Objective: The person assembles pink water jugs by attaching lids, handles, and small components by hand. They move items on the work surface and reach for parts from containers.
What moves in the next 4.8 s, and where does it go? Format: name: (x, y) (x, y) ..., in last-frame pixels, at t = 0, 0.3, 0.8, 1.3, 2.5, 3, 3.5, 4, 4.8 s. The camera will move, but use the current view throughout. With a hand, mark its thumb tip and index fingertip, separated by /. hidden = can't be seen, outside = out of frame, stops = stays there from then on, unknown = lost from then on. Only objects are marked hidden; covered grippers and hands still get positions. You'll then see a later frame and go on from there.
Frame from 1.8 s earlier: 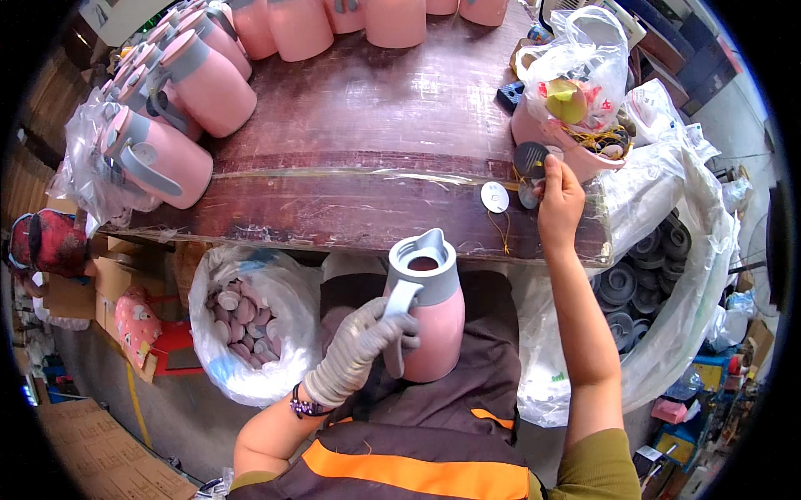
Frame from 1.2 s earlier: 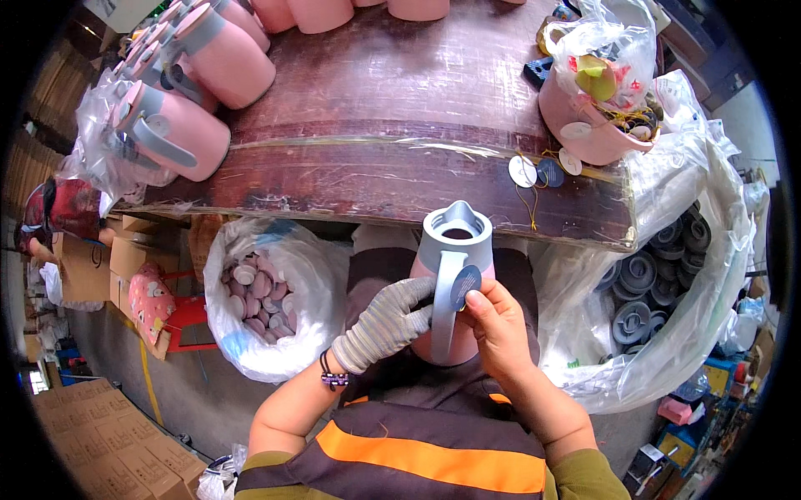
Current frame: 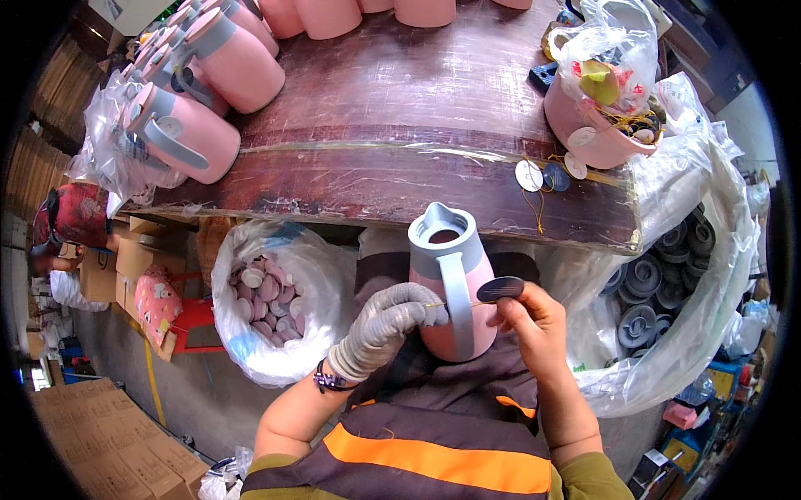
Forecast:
pink jug with grey handle: (452, 285) (452, 287) (445, 289) (433, 307) (333, 305) (411, 309) (404, 318) (405, 343) (434, 330)
round dark and white hang tag: (499, 289) (486, 273) (440, 282) (371, 259) hidden (421, 293) (444, 267) (444, 305) (448, 294)
pink lid with grey lever: hidden hidden hidden hidden (227, 279) (247, 289) (352, 267) (358, 325) (367, 334)
left hand: (419, 311)/(430, 313) (430, 287)/(440, 248) (451, 288)/(444, 243) (372, 252)/(372, 241) (298, 296)/(276, 265) (388, 338)/(376, 266) (327, 322)/(352, 231) (291, 299)/(401, 266) (396, 370)/(384, 257)
right hand: (505, 301)/(493, 294) (489, 284)/(481, 271) (464, 291)/(464, 259) (493, 314)/(498, 280) (434, 324)/(433, 289) (440, 345)/(433, 307) (457, 323)/(463, 276) (452, 365)/(450, 319) (449, 345)/(462, 298)

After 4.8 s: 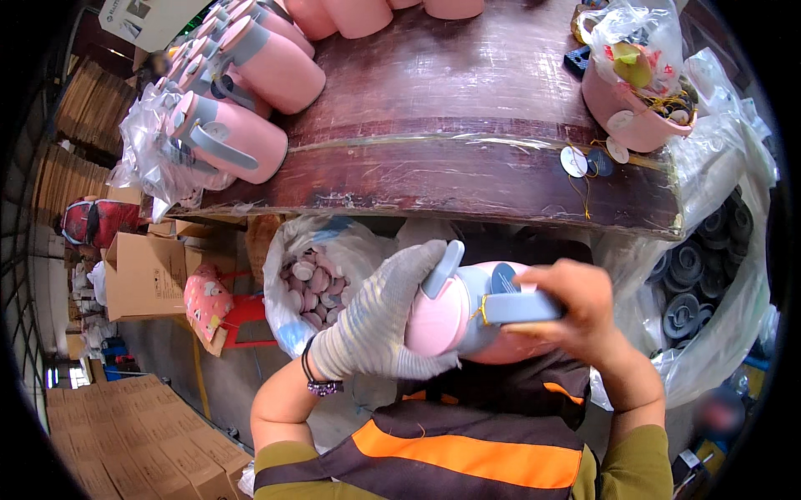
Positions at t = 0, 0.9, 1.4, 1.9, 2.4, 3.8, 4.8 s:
pink jug with grey handle: (491, 315) (401, 306) (280, 103) stops
round dark and white hang tag: (504, 279) (318, 119) (266, 83) stops
pink lid with grey lever: (437, 312) (306, 300) (231, 63) stops
pink jug with grey handle: (453, 7) (453, 7) (453, 7) outside (511, 109) (499, 315) (529, 277)
grey round base cap: hidden hidden hidden hidden hidden (651, 258) (637, 278)
left hand: (452, 355)/(443, 245) (381, 372)/(371, 318) (382, 159)/(360, 130) (375, 155)/(347, 125) (371, 143)/(357, 127) (470, 299)/(464, 272) (466, 248)/(477, 241)
right hand: (504, 330)/(517, 284) (481, 262)/(488, 235) (366, 107)/(366, 97) outside (599, 62)/(594, 70) (645, 260)/(640, 266) (622, 321)/(637, 291)

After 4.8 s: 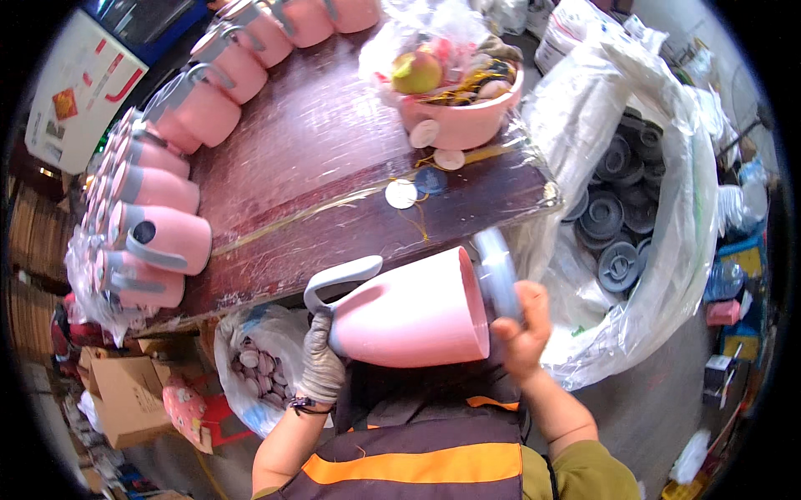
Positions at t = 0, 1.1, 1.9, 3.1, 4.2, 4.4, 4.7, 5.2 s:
pink jug with grey handle: (403, 312) (339, 322) (328, 341) (379, 345) (377, 345) (367, 348) (375, 347) (342, 353)
grey round base cap: (497, 278) (423, 300) (440, 333) hidden hidden hidden hidden hidden
round dark and white hang tag: (400, 194) (400, 194) (400, 194) (400, 235) (407, 311) (413, 307) (405, 322) (381, 334)
left hand: (322, 312)/(340, 299) (254, 338)/(266, 316) (243, 375)/(258, 336) (339, 285)/(346, 272) (388, 351)/(378, 328) (365, 355)/(355, 331) (386, 362)/(379, 338) (323, 360)/(336, 353)
right hand: (488, 329)/(509, 287) (493, 252)/(459, 221) (427, 288)/(424, 306) (413, 275)/(401, 243) (406, 322)/(409, 313) (412, 318)/(412, 310) (403, 333)/(402, 324) (404, 333)/(400, 322)

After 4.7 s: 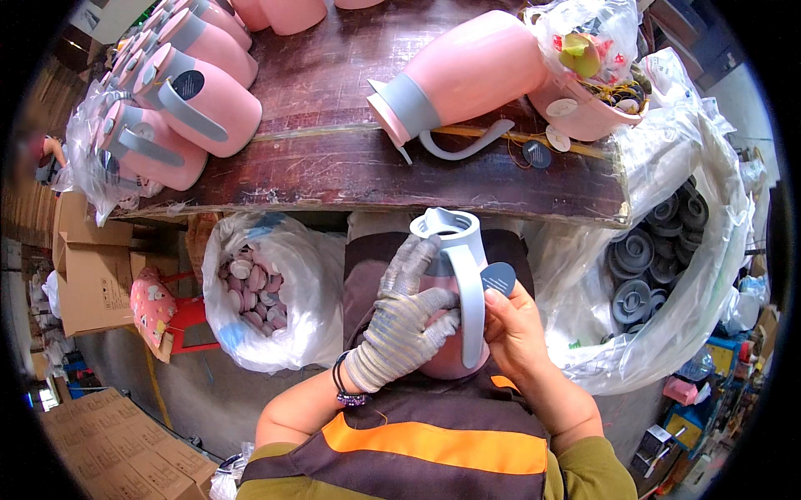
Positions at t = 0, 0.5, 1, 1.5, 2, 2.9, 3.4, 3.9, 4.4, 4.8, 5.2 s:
pink jug with grey handle: (451, 297) (448, 297) (443, 301) (432, 297) (424, 287) (418, 288) (426, 274) (439, 273) (415, 301) (434, 287) (435, 282)
round dark and white hang tag: (497, 280) (494, 287) (446, 280) (336, 270) (381, 220) (377, 293) (434, 258) (523, 174) (386, 276) hidden hidden
pink lid with grey lever: hidden hidden hidden hidden hidden (269, 286) (354, 346) (260, 274) (336, 281) (357, 273) (287, 249)
left hand: (452, 317)/(454, 289) (413, 300)/(427, 295) (446, 294)/(450, 252) (352, 264)/(350, 242) (300, 274)/(297, 268) (277, 288)/(257, 276) (365, 363)/(352, 329) (276, 296)/(249, 230) (375, 321)/(339, 208) (381, 289)/(351, 217) (282, 271)/(269, 184)
right hand: (489, 291)/(485, 281) (503, 292)/(504, 279) (473, 285)/(475, 261) (488, 307)/(482, 287) (452, 288)/(468, 261) (467, 345)/(469, 309) (539, 305)/(504, 294) (575, 265)/(529, 274) (456, 362)/(465, 334) (427, 367)/(447, 335) (435, 382)/(459, 362)

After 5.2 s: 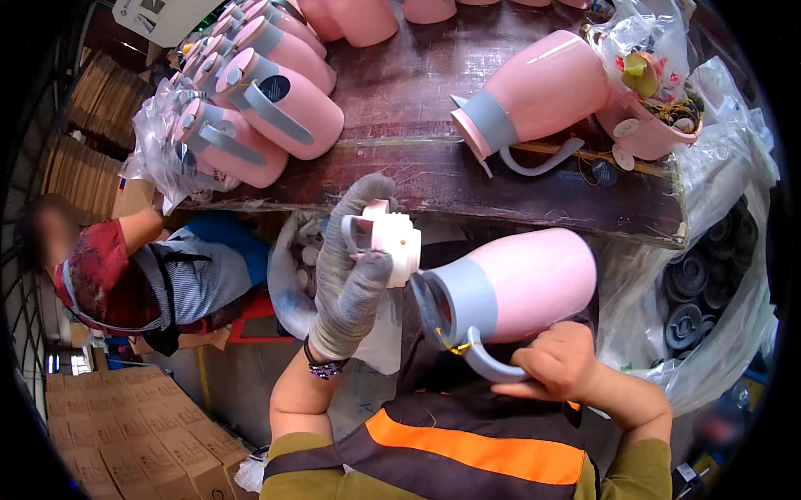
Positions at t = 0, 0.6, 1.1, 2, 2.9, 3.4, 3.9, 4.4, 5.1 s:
pink jug with grey handle: (511, 287) (516, 281) (515, 289) (479, 322) (500, 289) (475, 338) (352, 134) (316, 113) (316, 113)
round dark and white hang tag: hidden hidden (496, 335) (475, 335) (457, 328) (475, 379) (329, 151) (304, 107) (304, 107)
pink lid with grey lever: (386, 244) (437, 279) (452, 268) (454, 258) (432, 263) (429, 359) (308, 86) (264, 68) (264, 68)
partly eaten green-red apple: (640, 74) (640, 74) (640, 74) (640, 74) (640, 74) (640, 74) (640, 74) (641, 74) (672, 76)
left hand: (385, 262)/(367, 185) (466, 297)/(437, 225) (467, 336)/(463, 262) (402, 322)/(453, 232) (459, 305)/(436, 218) (446, 383)/(477, 330) (430, 234)/(423, 217) (384, 155)/(377, 136) (384, 154)/(380, 140)
right hand: (500, 383)/(525, 365) (486, 372)/(514, 353) (514, 349)/(533, 318) (545, 323)/(535, 305) (481, 345)/(499, 319) (522, 340)/(502, 326) (368, 173)/(373, 138) (644, 90)/(660, 74) (661, 90)/(681, 70)

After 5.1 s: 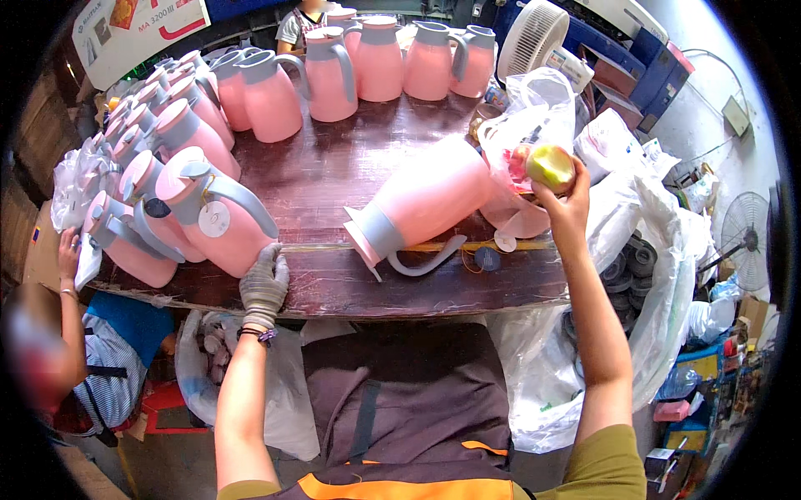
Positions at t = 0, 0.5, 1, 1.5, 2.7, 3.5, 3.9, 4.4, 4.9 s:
partly eaten green-red apple: (549, 167) (520, 315) (523, 462) (519, 465) (521, 174) (525, 180) stops
pink lidded jug with grey handle: (422, 196) (422, 196) (422, 196) (422, 196) (427, 197) (416, 246) (438, 330) (459, 369) (434, 397)
grey round base cap: hidden hidden hidden hidden hidden hidden (592, 357) (571, 333) (475, 378)
left hand: (281, 259)/(276, 246) (278, 261)/(274, 252) (278, 262)/(274, 256) (277, 261)/(272, 255) (375, 262)/(342, 227) (317, 303)/(310, 272) (379, 352)/(373, 360) (415, 407)/(407, 407) (403, 408)/(392, 398)
right hand: (538, 182)/(560, 156) (576, 297)/(454, 296) (631, 449)/outside (612, 468)/outside (510, 185)/(539, 165) (577, 333)/(595, 321) (571, 348)/(598, 347) (575, 353)/(578, 340) (493, 425)/(486, 405)

